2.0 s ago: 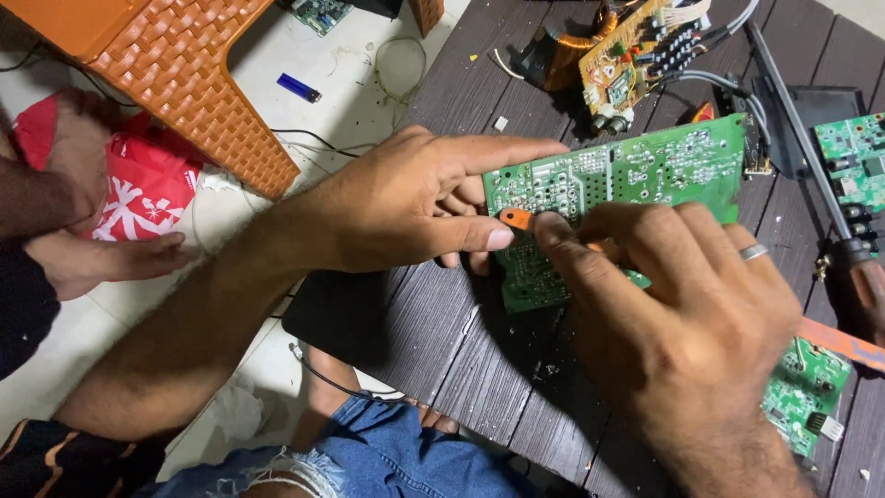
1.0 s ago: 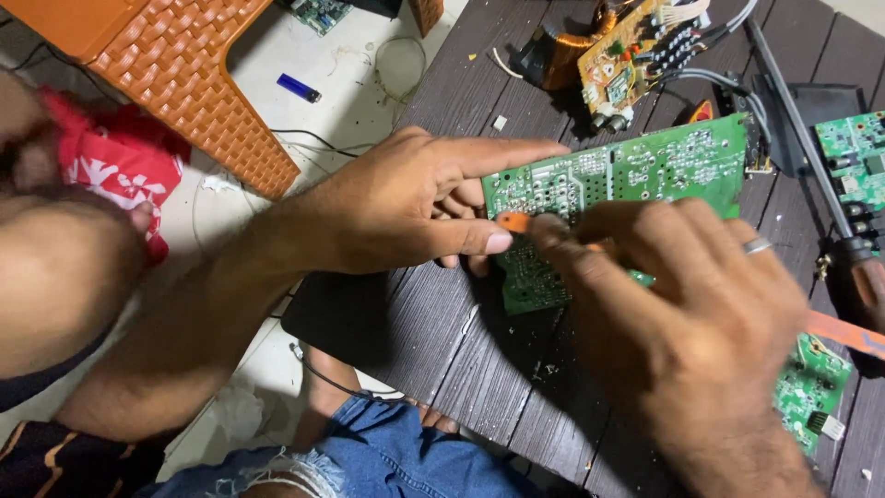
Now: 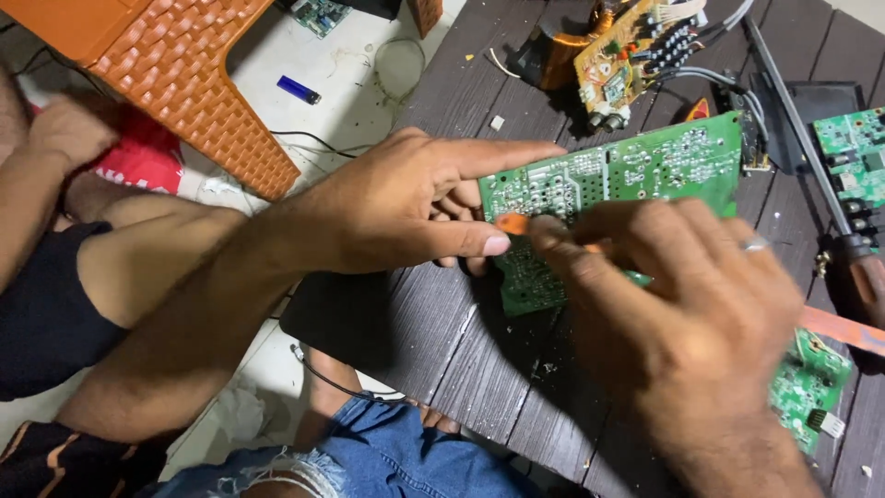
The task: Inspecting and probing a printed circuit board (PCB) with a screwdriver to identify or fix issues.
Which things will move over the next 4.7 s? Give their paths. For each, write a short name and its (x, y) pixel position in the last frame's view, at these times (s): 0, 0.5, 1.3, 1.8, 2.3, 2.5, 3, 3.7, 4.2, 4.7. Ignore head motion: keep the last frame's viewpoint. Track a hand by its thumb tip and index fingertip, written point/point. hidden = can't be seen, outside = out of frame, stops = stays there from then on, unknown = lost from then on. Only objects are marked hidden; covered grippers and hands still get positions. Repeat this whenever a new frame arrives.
orange hacksaw blade: (516, 224) (546, 220) (528, 208) (527, 207) (528, 205) (528, 210) (532, 213) (558, 203) (533, 212) (530, 211)
right hand: (556, 231)/(563, 234) (600, 255)/(572, 214) (574, 241)/(557, 220) (578, 235)/(556, 211) (571, 232)/(559, 218) (585, 237)/(553, 210) (580, 240)/(558, 212) (613, 241)/(587, 204) (577, 238)/(576, 221) (565, 223)/(581, 251)

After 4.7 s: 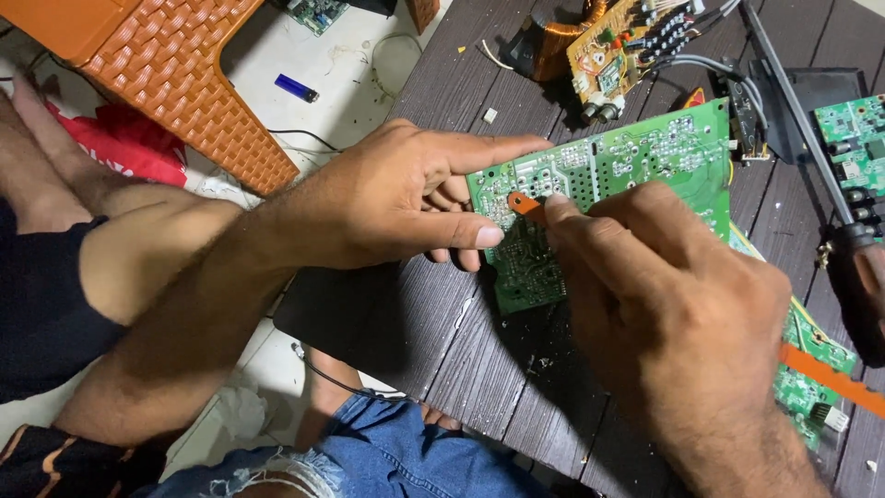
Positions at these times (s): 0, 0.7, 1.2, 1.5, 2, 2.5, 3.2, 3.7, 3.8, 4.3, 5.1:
green printed circuit board: (603, 188) (600, 189) (601, 190) (603, 191) (604, 190) (600, 189) (600, 184) (587, 190) (587, 189) (592, 161) (583, 150)
orange hacksaw blade: (527, 206) (529, 206) (526, 213) (525, 210) (525, 207) (518, 215) (543, 219) (519, 209) (518, 208) (551, 198) (536, 220)
left hand: (482, 243)/(545, 150) (487, 236)/(539, 145) (485, 240)/(543, 140) (483, 238)/(541, 141) (485, 239)/(539, 143) (484, 242)/(540, 144) (480, 228)/(529, 167) (476, 213)/(528, 167) (462, 217)/(523, 153) (453, 223)/(513, 136) (486, 251)/(533, 183)
right hand: (562, 218)/(580, 246) (570, 218)/(578, 221) (565, 219)/(574, 241) (563, 218)/(567, 229) (562, 224)/(569, 232) (561, 250)/(558, 229) (586, 247)/(579, 222) (561, 252)/(551, 215) (555, 251)/(551, 217) (584, 237)/(588, 204) (562, 254)/(569, 225)

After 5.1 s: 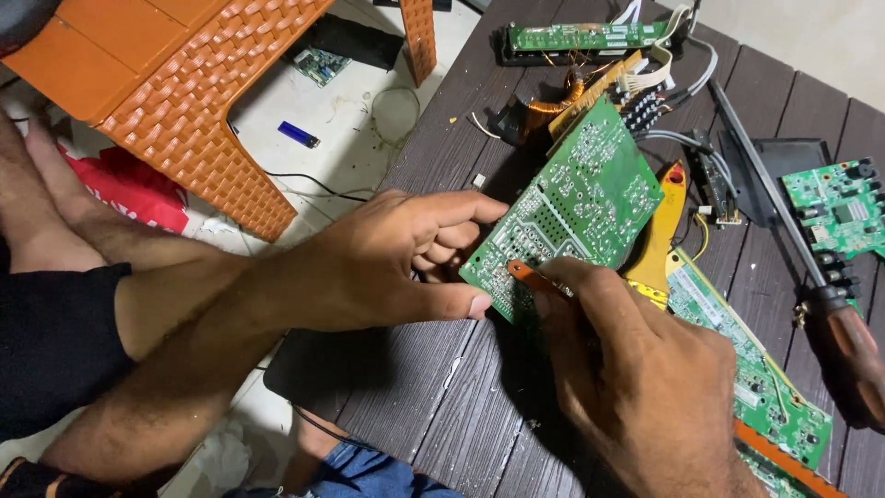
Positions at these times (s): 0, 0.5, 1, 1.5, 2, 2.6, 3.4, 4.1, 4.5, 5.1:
left hand: (480, 312)/(523, 246) (480, 309)/(525, 242) (481, 307)/(527, 239) (484, 311)/(526, 240) (485, 312)/(529, 239) (483, 318)/(523, 244) (483, 319)/(521, 243) (480, 317)/(518, 241) (476, 318)/(507, 247) (475, 319)/(503, 247)
right hand: (551, 308)/(557, 282) (542, 309)/(545, 284) (535, 307)/(544, 297) (538, 308)/(552, 304) (535, 299)/(547, 292) (533, 302)/(551, 305) (540, 312)/(544, 300) (538, 312)/(541, 297) (544, 308)/(542, 295) (542, 317)/(548, 295)

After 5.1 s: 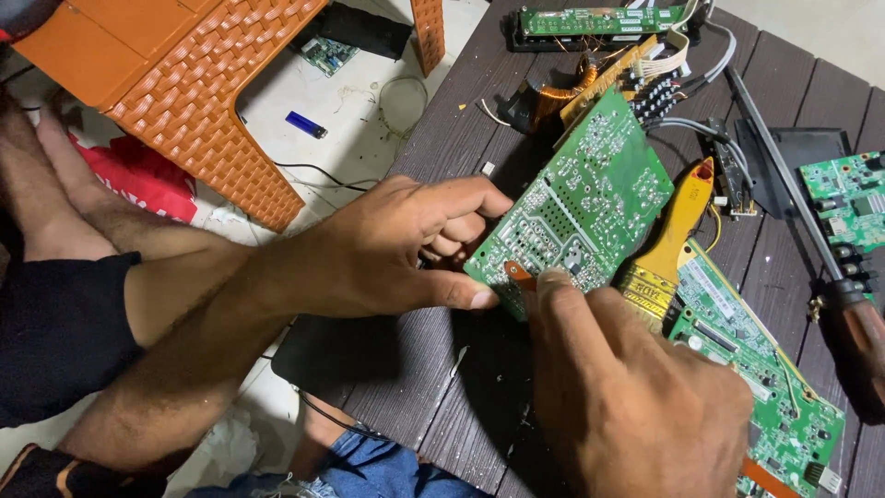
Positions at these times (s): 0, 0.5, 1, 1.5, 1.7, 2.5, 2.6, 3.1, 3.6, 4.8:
green printed circuit board: (574, 216) (564, 210) (562, 198) stops
orange hacksaw blade: (520, 275) (545, 272) (528, 284) (514, 279) (514, 277) (517, 278) (512, 281) (512, 282) (511, 286) (515, 276)
left hand: (482, 309)/(512, 237) (484, 320)/(500, 244) (490, 321)/(494, 242) (491, 321)/(487, 246) stops
right hand: (550, 310)/(556, 288) (571, 295)/(579, 304) (554, 311)/(558, 304) (538, 309)/(540, 302) (535, 304)/(542, 304) (539, 308)/(533, 297) (537, 311)/(533, 297) (539, 313)/(530, 296) (535, 316)/(528, 296) (543, 310)/(536, 290)

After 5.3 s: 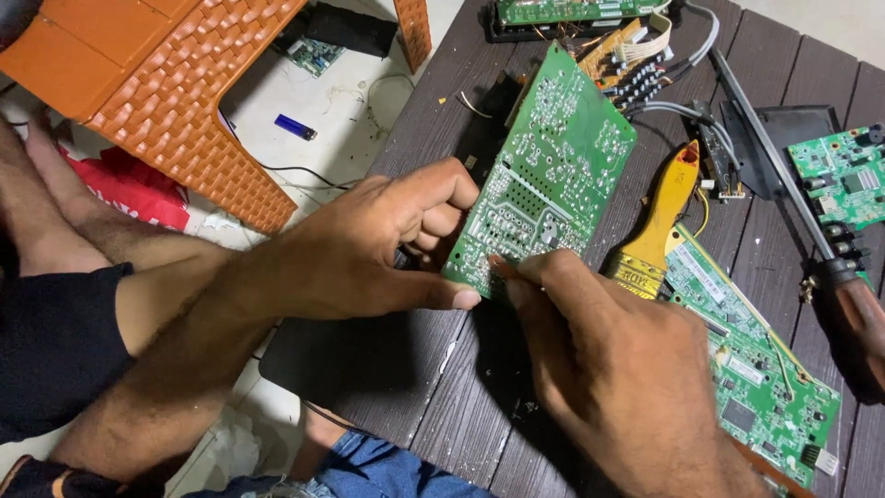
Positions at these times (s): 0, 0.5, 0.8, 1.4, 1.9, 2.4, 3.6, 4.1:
orange hacksaw blade: (503, 267) (511, 263) (505, 265) (508, 271) (510, 270) (510, 267) (503, 267) (493, 286)
right hand: (531, 304)/(523, 284) (529, 303)/(524, 288) (527, 300)/(526, 285) (525, 300)/(531, 293) (528, 299)/(536, 293) (525, 299)/(535, 287) (522, 302)/(535, 296) (515, 310)/(527, 308)

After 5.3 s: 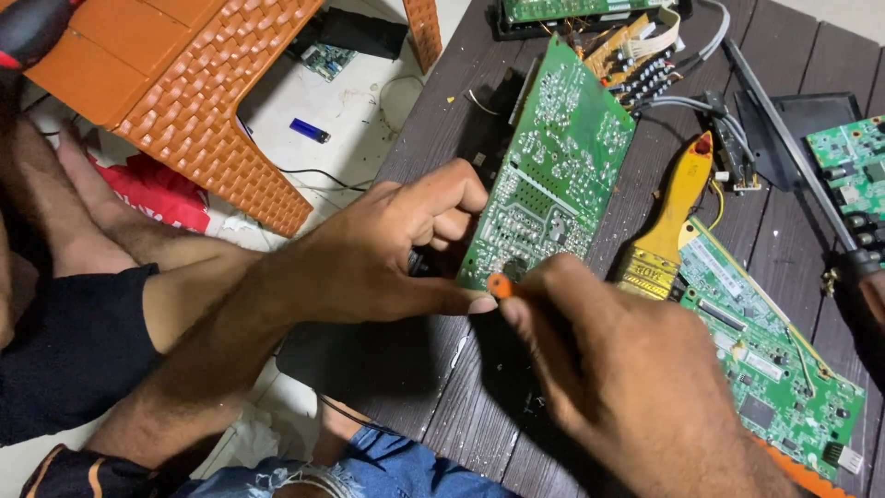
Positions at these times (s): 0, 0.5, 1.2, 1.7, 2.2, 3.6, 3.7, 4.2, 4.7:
green printed circuit board: (548, 180) (555, 176) (571, 204) (569, 202) (574, 210) (573, 211) (572, 211) (572, 211) (573, 219)
orange hacksaw blade: (502, 288) (507, 290) (534, 250) (527, 253) (526, 256) (523, 274) (525, 274) (521, 276) (513, 289)
left hand: (485, 316)/(482, 232) (485, 315)/(486, 236) (471, 285)/(526, 211) (473, 287)/(530, 208) (474, 285)/(530, 217) (481, 297)/(527, 224) (483, 297)/(527, 220) (482, 297)/(527, 220) (479, 306)/(527, 222)
right hand: (520, 309)/(538, 307) (530, 320)/(542, 312) (569, 281)/(577, 257) (557, 280)/(568, 268) (561, 294)/(567, 284) (574, 300)/(570, 283) (573, 299)/(572, 290) (570, 296)/(571, 298) (554, 299)/(561, 310)

